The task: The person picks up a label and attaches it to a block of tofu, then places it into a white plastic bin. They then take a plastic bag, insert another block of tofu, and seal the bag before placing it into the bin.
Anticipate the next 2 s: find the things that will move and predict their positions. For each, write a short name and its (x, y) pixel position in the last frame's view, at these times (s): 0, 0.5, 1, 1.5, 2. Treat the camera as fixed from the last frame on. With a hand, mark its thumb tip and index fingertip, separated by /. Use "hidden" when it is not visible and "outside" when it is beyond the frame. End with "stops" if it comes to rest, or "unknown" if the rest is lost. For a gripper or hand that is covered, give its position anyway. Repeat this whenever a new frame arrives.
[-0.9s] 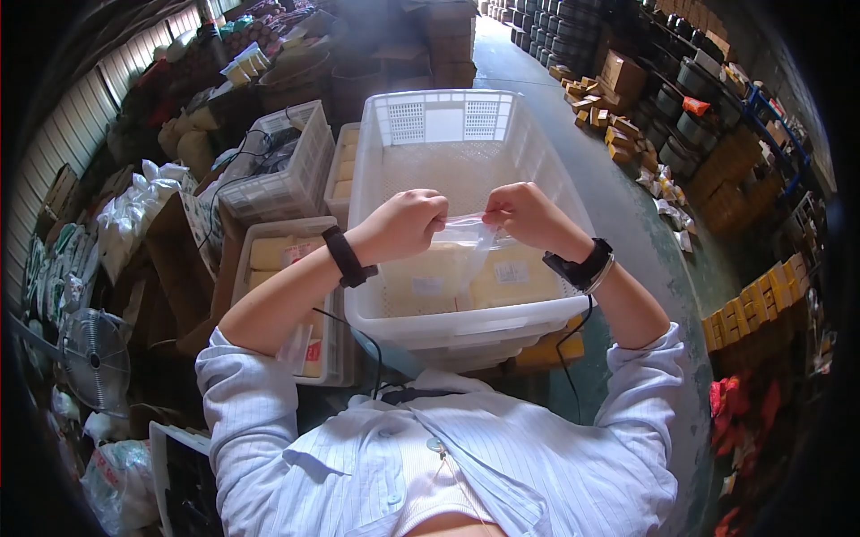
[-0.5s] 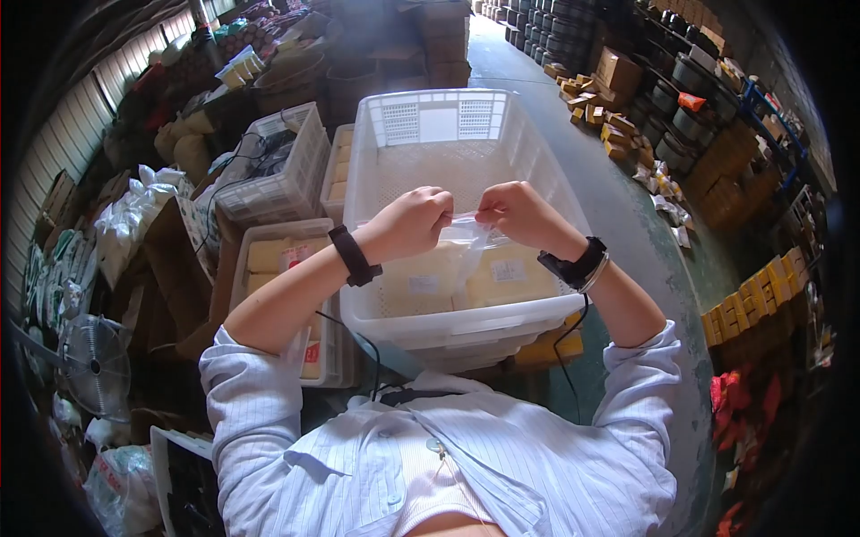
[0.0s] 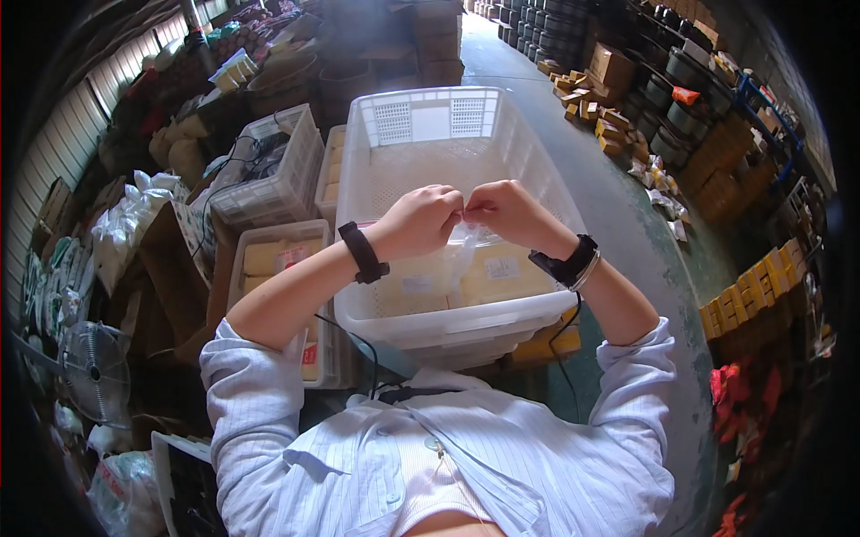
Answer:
tofu block in clear zip bag: (421, 268) (419, 268) (417, 268) (414, 251) (407, 285)
left hand: (456, 218)/(455, 213) (430, 219)/(430, 217) (382, 236)/(381, 222) (399, 224)/(398, 201) (283, 232)/(285, 211)
right hand: (469, 217)/(469, 214) (464, 216)/(465, 214) (481, 208)/(475, 211) (449, 228)/(441, 195) (414, 281)/(410, 263)

